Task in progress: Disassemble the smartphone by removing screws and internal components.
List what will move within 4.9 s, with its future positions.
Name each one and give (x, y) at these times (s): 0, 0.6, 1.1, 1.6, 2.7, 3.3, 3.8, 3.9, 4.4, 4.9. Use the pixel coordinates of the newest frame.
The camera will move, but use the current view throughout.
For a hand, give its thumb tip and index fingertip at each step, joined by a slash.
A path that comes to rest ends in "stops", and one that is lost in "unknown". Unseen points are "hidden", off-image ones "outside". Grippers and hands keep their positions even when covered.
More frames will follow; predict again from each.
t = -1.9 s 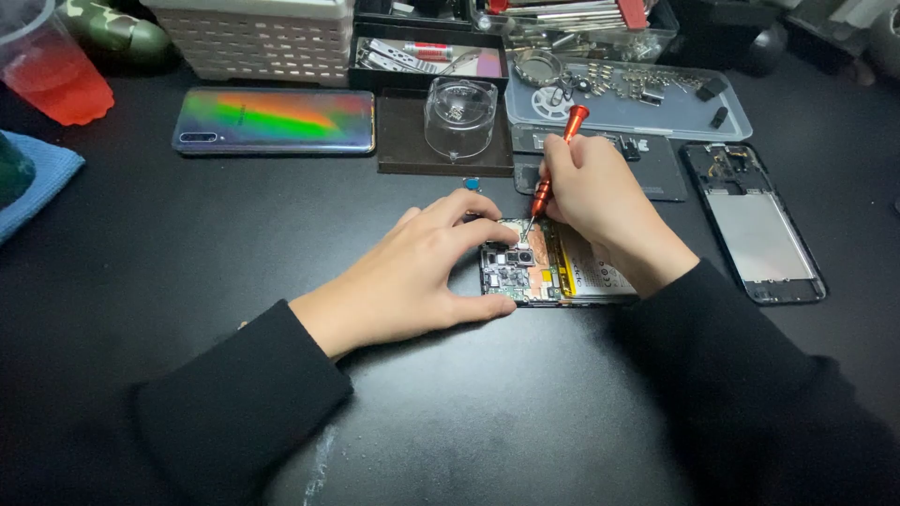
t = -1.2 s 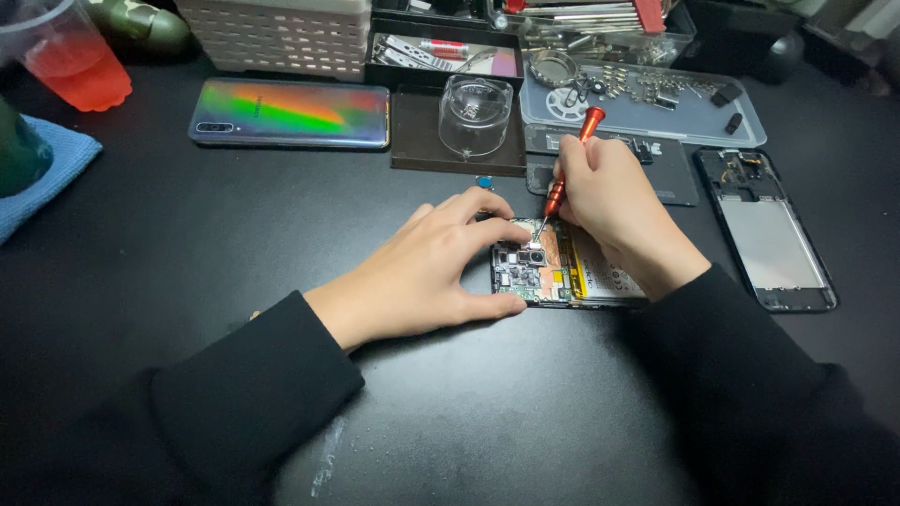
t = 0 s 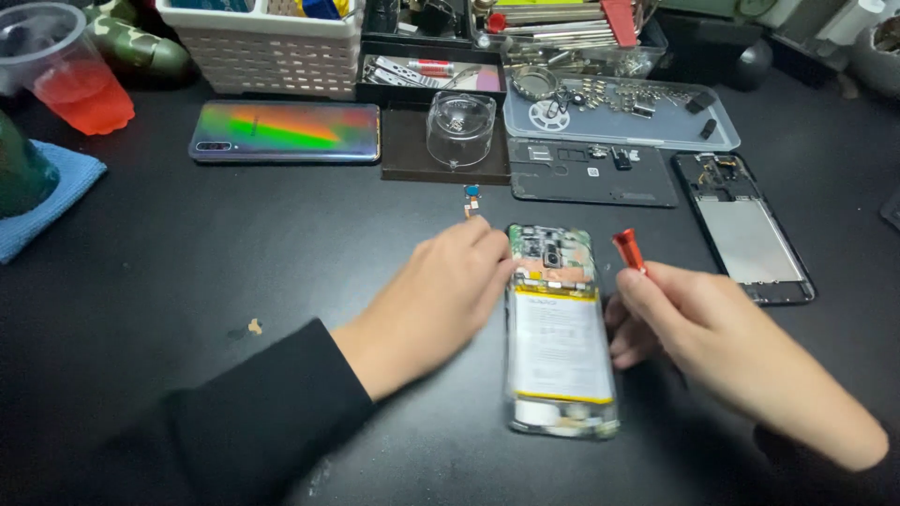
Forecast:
red precision screwdriver: (640, 267) (714, 304) (656, 327) (616, 353) (656, 351) (675, 350) (683, 353) (698, 355) (695, 356) (692, 344)
opened smartphone with exposed circuit board: (560, 330) (510, 270) (501, 273) (500, 270) (505, 272) (505, 273) (507, 274) (506, 276) (504, 284) (504, 284)
small dual camera module: (553, 254) (570, 254) (572, 262) (572, 262) (572, 262) (572, 262) (572, 271) (570, 270) (510, 234) (456, 201)
white battery with yellow edges: (561, 346) (522, 285) (510, 283) stops
left hand: (514, 264)/(497, 272) (514, 320)/(554, 263) (555, 322)/(547, 262) (550, 306)/(558, 253) (569, 288)/(568, 256) (571, 293)/(573, 261) (575, 287)/(568, 261) (575, 282)/(563, 265) (551, 238)/(553, 234) (455, 205)/(443, 200)
right hand: (618, 278)/(607, 329) (697, 310)/(691, 295) (638, 318)/(617, 308) (604, 360)/(594, 344) (640, 341)/(630, 374) (660, 346)/(653, 374) (676, 342)/(662, 372) (694, 344)/(675, 378) (693, 346)/(673, 379) (679, 340)/(665, 367)

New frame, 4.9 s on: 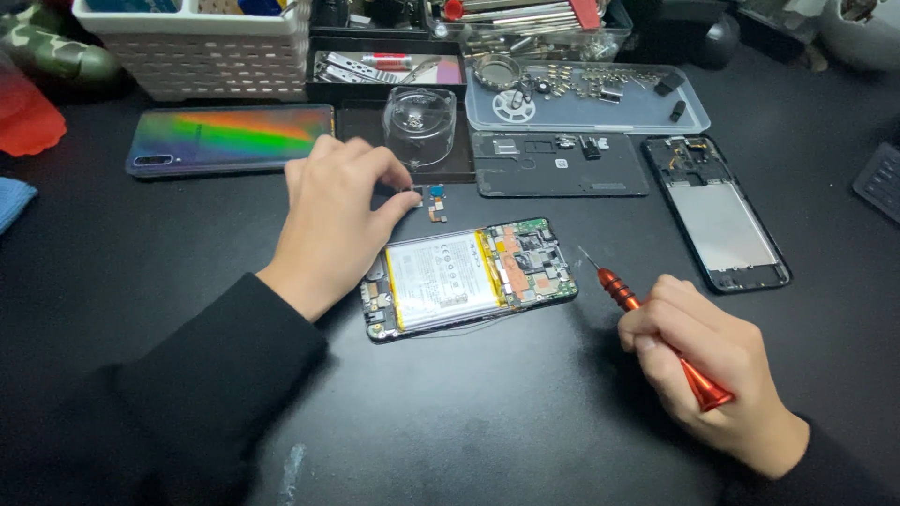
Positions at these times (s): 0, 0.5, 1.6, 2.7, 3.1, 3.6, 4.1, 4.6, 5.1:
red precision screwdriver: (657, 330) (631, 302) (610, 179) (619, 181) (655, 173) (588, 199) (580, 201) (598, 203) (602, 193)
left hand: (417, 200)/(404, 195) (409, 178)/(404, 174) (513, 332)/(487, 239) (509, 327)/(468, 271) stops
right hand: (644, 327)/(632, 355) (619, 309)/(589, 299) (620, 157)/(672, 146) (627, 155)/(684, 146) (669, 142)/(726, 133) (596, 176)/(663, 175) (590, 177)/(651, 173) (605, 173)/(665, 162) (610, 165)/(669, 162)

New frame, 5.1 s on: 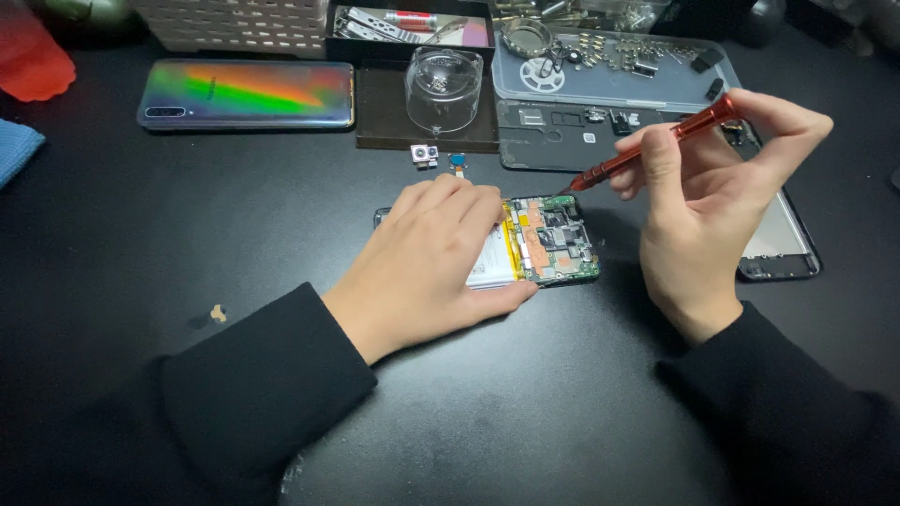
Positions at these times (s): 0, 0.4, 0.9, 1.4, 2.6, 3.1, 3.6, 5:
red precision screwdriver: (647, 149) (644, 158) (636, 183) (652, 251) (623, 370) (668, 225) (649, 231) (613, 305)
right hand: (658, 119)/(727, 114) (655, 125)/(719, 110) (653, 144)/(710, 122) (657, 240)/(757, 226) (559, 366)/(603, 359) (649, 202)/(611, 209) (627, 192)/(595, 238) (568, 302)/(584, 287)

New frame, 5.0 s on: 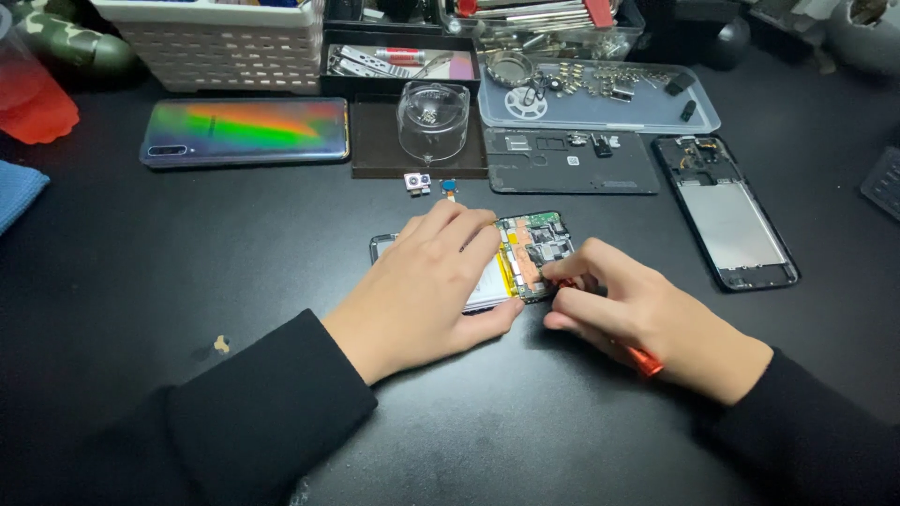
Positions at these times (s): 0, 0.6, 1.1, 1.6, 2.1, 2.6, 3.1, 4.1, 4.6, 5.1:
red precision screwdriver: (598, 320) (640, 201) (621, 180) (616, 178) (594, 175) (610, 177) (647, 200) (630, 238) stops
left hand: (518, 307)/(493, 254) (520, 310)/(492, 251) (519, 311)/(494, 252) (518, 311)/(494, 250) (521, 314)/(494, 255) (523, 315)/(495, 257) (515, 313)/(496, 250) (528, 308)/(484, 232) (524, 313)/(493, 210) (521, 308)/(505, 208)
right hand: (555, 320)/(570, 305) (618, 199)/(600, 181) (604, 179)/(643, 172) (602, 177)/(637, 168) (578, 166)/(610, 183) (604, 171)/(626, 165) (642, 187)/(666, 191) (634, 216)/(602, 234) (631, 220)/(597, 240) (638, 217)/(599, 234)

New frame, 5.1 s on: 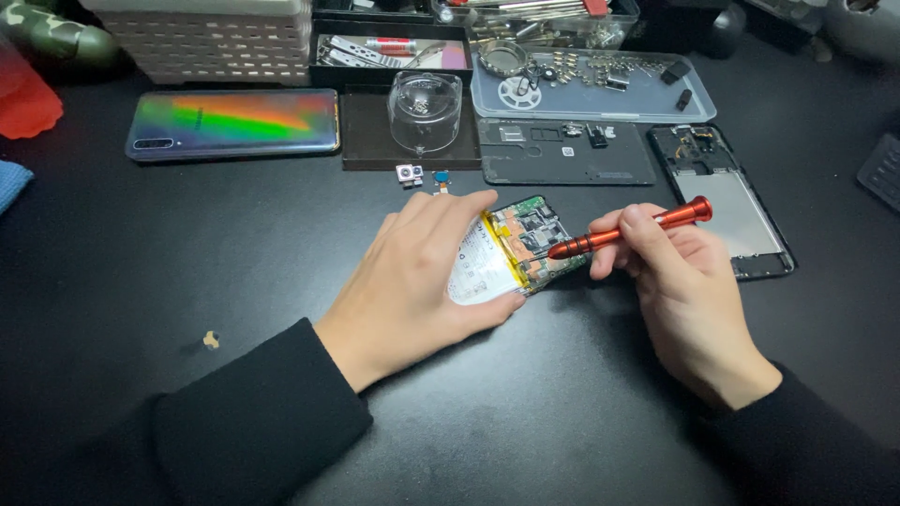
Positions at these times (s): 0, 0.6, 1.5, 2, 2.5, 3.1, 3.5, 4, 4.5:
red precision screwdriver: (619, 235) (653, 223) (661, 206) (660, 205) (670, 211) (681, 208) (625, 160) (592, 160) (599, 192)
opened smartphone with exposed circuit board: (484, 261) (490, 256) (485, 263) (485, 263) (485, 263) (499, 260) (516, 252) (514, 244) (511, 302)
white battery with yellow edges: (480, 267) (487, 261) (275, 159) (303, 209) (305, 208) (294, 208) stops
left hand: (514, 304)/(496, 203) (531, 302)/(500, 226) (232, 81)/(332, 95) (316, 169)/(286, 178) (301, 166)/(255, 165) (494, 335)/(462, 207) (488, 301)/(496, 200) (469, 285)/(480, 210) (476, 305)/(395, 312)
right hand: (632, 210)/(593, 228) (665, 203)/(639, 216) (677, 180)/(640, 191) (677, 180)/(639, 192) (681, 190)/(648, 200) (670, 203)/(642, 194) (621, 150)/(585, 158) (610, 143)/(569, 162) (617, 161)/(578, 196)

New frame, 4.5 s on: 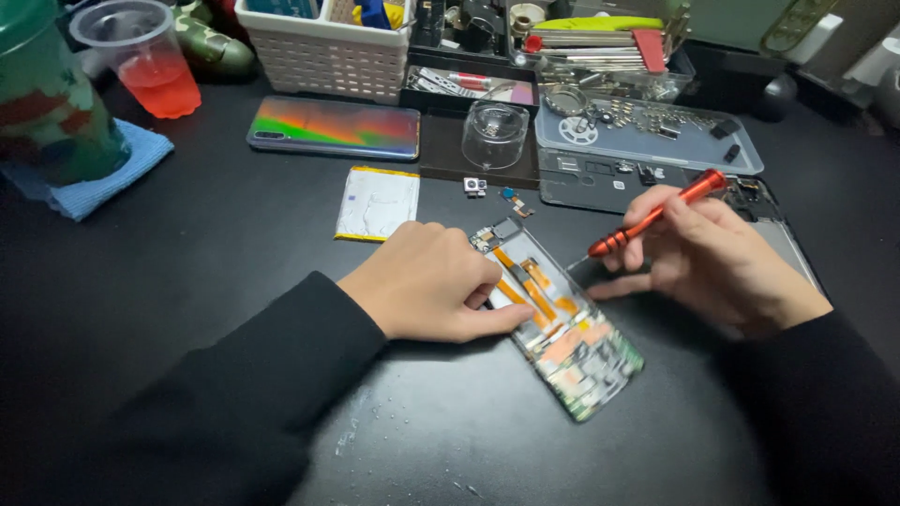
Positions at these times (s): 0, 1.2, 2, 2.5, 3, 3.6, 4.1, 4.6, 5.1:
red precision screwdriver: (648, 222) (681, 174) (686, 197) (651, 180) (634, 179) (581, 165) (595, 162) (599, 163) (608, 160)
opened smartphone with exposed circuit board: (553, 318) (513, 278) (516, 277) (514, 279) stops
left hand: (525, 311)/(453, 306) (529, 335)/(532, 243) (543, 317)/(537, 240) (538, 319)/(548, 236) (536, 317)/(542, 249) stops
right hand: (667, 198)/(629, 224) (670, 164)/(738, 122) (678, 183)/(744, 155) (646, 163)/(711, 150) (627, 166)/(691, 148) (578, 165)/(601, 114) (575, 173)/(620, 107) (586, 167)/(629, 104) (594, 158)/(644, 105)

